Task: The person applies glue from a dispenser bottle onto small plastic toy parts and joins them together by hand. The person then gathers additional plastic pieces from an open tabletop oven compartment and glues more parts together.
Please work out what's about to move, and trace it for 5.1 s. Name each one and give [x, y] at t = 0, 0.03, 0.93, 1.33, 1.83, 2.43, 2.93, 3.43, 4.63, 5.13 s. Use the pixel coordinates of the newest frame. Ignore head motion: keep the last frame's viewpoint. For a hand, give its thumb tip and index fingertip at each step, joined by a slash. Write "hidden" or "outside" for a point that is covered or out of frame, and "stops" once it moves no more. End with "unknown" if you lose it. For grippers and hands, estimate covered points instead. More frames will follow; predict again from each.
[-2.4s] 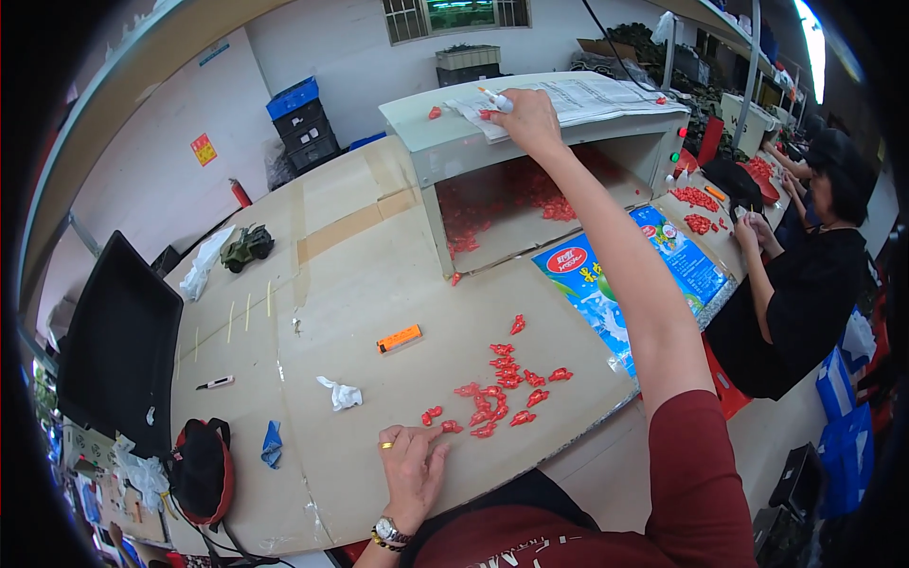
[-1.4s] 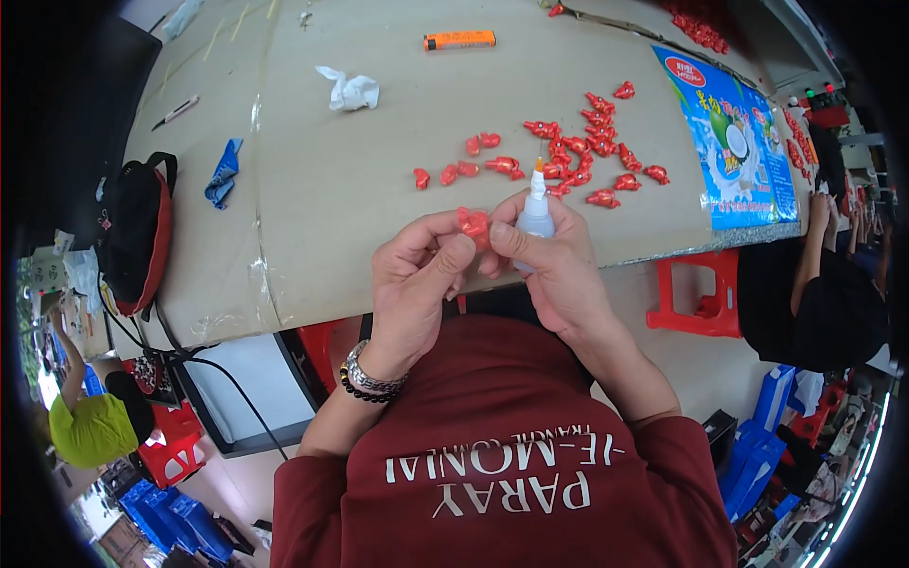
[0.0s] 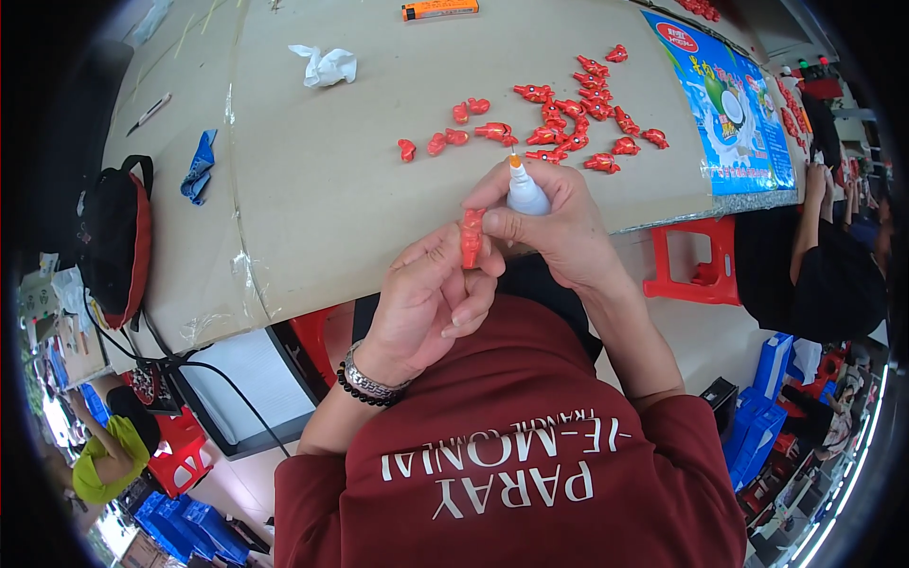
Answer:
white glue bottle with orange nozzle: [525, 193] [526, 193] [547, 199] [548, 216] [539, 225] [536, 233] [538, 242] [540, 222] [528, 252] [524, 272]
elongated red assembled toy piece: [472, 237] [470, 237] [470, 224] [459, 213] [460, 219] [459, 218] [458, 222] [461, 226] [456, 223] [471, 226]
left hand: [443, 225]/[482, 254] [443, 223]/[482, 253] [432, 215]/[474, 225] [450, 221]/[448, 200] [448, 224]/[454, 203] [455, 224]/[459, 195] [456, 229]/[460, 207] [451, 227]/[456, 215] [453, 223]/[466, 214] [454, 228]/[468, 212]
right hand: [482, 218]/[472, 205] [481, 218]/[472, 204] [488, 209]/[493, 194] [485, 226]/[497, 209] [478, 235]/[489, 215] [475, 241]/[489, 221] [479, 241]/[491, 226] [481, 227]/[489, 211] [489, 243]/[483, 225] [475, 253]/[481, 239]

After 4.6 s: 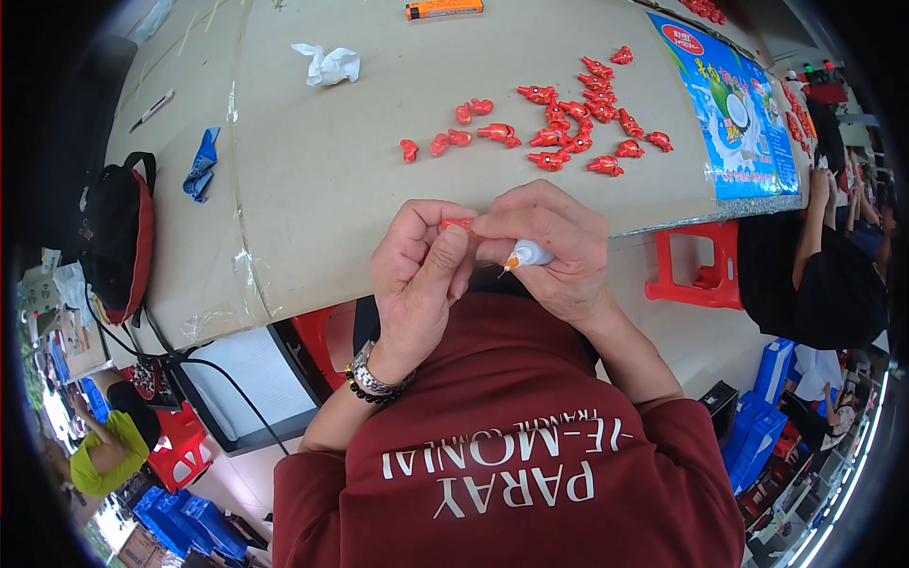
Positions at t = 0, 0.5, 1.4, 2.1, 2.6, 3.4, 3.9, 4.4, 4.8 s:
white glue bottle with orange nozzle: [530, 254] [525, 274] [516, 203] [506, 200] [533, 185] [531, 189] stops
elongated red assembled toy piece: [457, 224] [473, 228] hidden [111, 413] [107, 409] [121, 419] hidden hidden hidden
right hand: [491, 245]/[485, 227] [476, 254]/[483, 241] [466, 212]/[488, 183] [464, 210]/[477, 189] [490, 186]/[500, 176] stops

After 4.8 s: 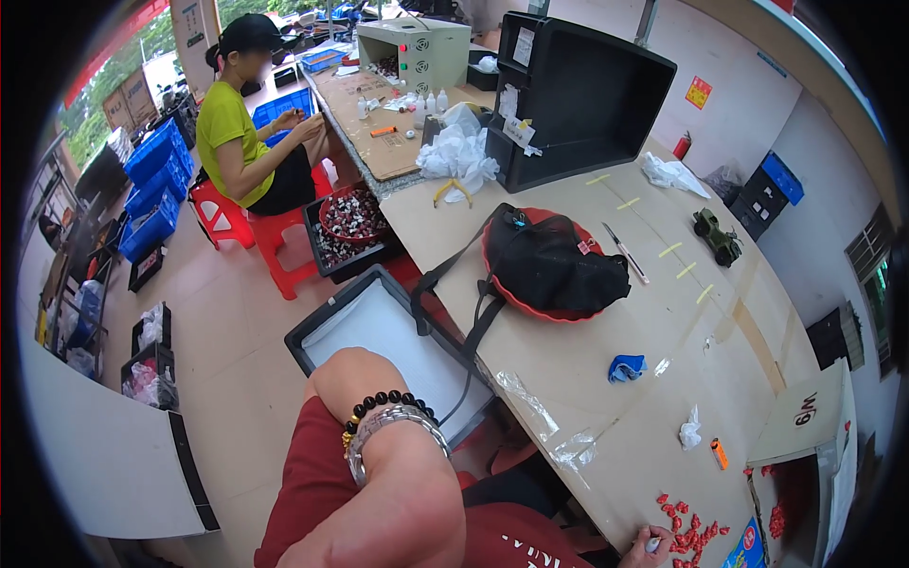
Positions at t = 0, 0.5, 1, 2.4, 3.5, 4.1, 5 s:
white glue bottle with orange nozzle: [652, 544] [653, 540] hidden [652, 547] [650, 547] [630, 545] [628, 540]
elongated red assembled toy piece: hidden hidden hidden [444, 216] hidden [477, 129] [840, 421]
right hand: [644, 527]/[651, 529] [641, 527]/[649, 528] [639, 529]/[646, 528] [640, 533]/[645, 534] [638, 529]/[645, 530] [627, 531]/[633, 532] [626, 533]/[637, 535]

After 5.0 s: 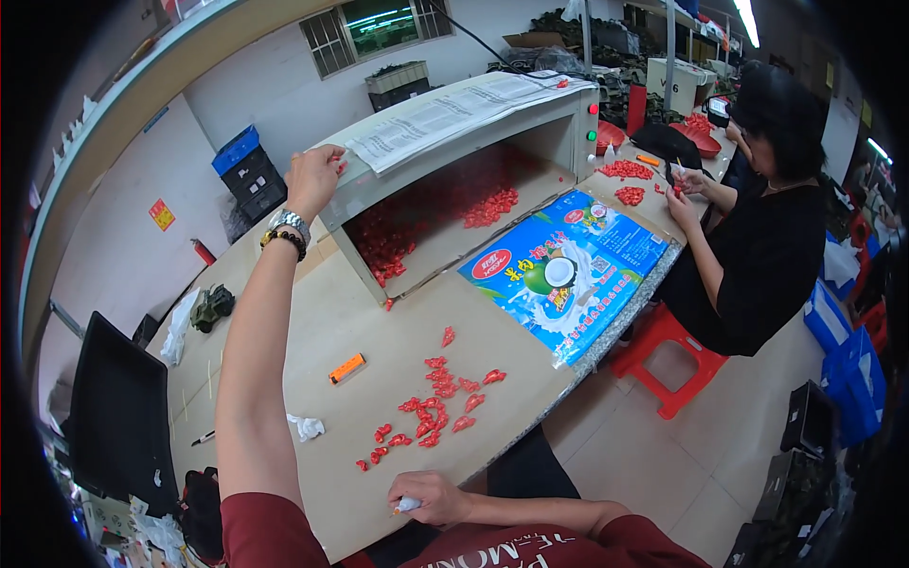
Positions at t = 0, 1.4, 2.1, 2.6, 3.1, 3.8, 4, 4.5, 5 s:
white glue bottle with orange nozzle: [408, 503] [475, 453] [422, 454] [414, 406] [464, 337] [451, 305] [445, 298] [386, 311] [397, 308]
pile of glued red toy parts: [443, 398] [443, 398] [443, 398] [449, 383] [500, 336] [520, 312] stops
left hand: [336, 162]/[340, 152] [390, 470]/[363, 437] [382, 452]/[374, 442] [386, 455]/[380, 437] [389, 452]/[384, 435] [396, 429]/[394, 418] stops
right hand: [401, 504]/[396, 500] [443, 459]/[451, 453] [395, 467]/[394, 452] [404, 420]/[391, 396] [451, 352]/[445, 326] [435, 321]/[432, 309] [433, 312]/[430, 299] [394, 319]/[393, 307] [408, 307]/[405, 302]

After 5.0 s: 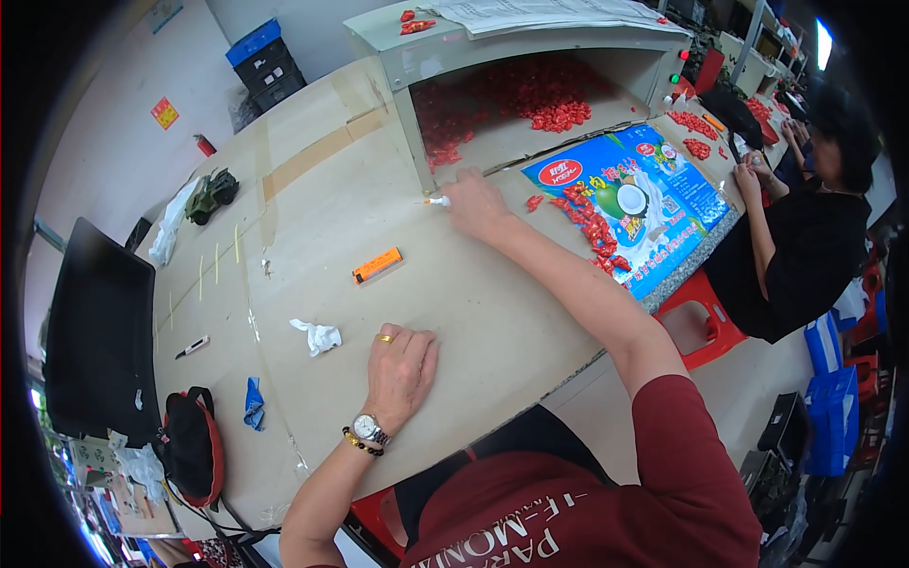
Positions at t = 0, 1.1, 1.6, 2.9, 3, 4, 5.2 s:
white glue bottle with orange nozzle: [442, 202] [478, 180] [415, 240] [420, 246] stops
left hand: [431, 345]/[431, 339] [431, 347]/[431, 341] [431, 349]/[431, 343] [434, 362]/[433, 350] [432, 363]/[433, 350] [434, 356]/[434, 350] [369, 403]/[390, 375]
right hand: [455, 203]/[452, 197] [454, 189]/[456, 188] [395, 262]/[399, 250] [453, 116]/[458, 101] [453, 115]/[458, 101] [470, 116]/[467, 105] [381, 413]/[380, 412]

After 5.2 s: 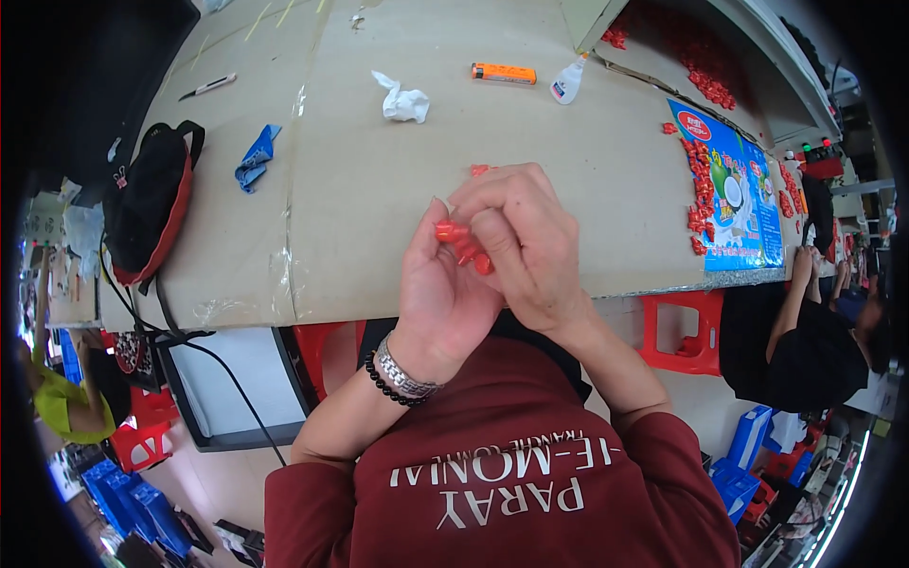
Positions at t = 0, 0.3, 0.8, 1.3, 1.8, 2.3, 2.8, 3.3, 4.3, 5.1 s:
white glue bottle with orange nozzle: [568, 81] [568, 81] [568, 81] [571, 77] [550, 173] [538, 208] [570, 188] [542, 234] [525, 251] [531, 253]
handful of red plastic parts: [463, 244] [454, 255] [439, 257] [445, 246] [432, 225] [439, 231] [438, 256] [437, 270] [442, 277] [441, 277]
small red plastic toy part: hidden hidden hidden hidden [462, 212] [470, 207] [545, 183] [532, 182] stops
left hand: [432, 200]/[487, 178] [410, 207]/[460, 215] [395, 203]/[441, 229] [395, 195]/[442, 217] [387, 187]/[430, 198] [395, 186]/[442, 197] [409, 205]/[453, 200] [407, 215]/[439, 238] [414, 223]/[448, 232] [412, 226]/[445, 234]
right hand: [476, 210]/[475, 208] [610, 159]/[606, 148] [592, 136]/[628, 100] [555, 85]/[573, 64] [507, 187]/[521, 175] [482, 207]/[503, 202] [557, 187]/[565, 176] [536, 244]/[549, 211] [528, 267]/[540, 248] [540, 267]/[544, 247]

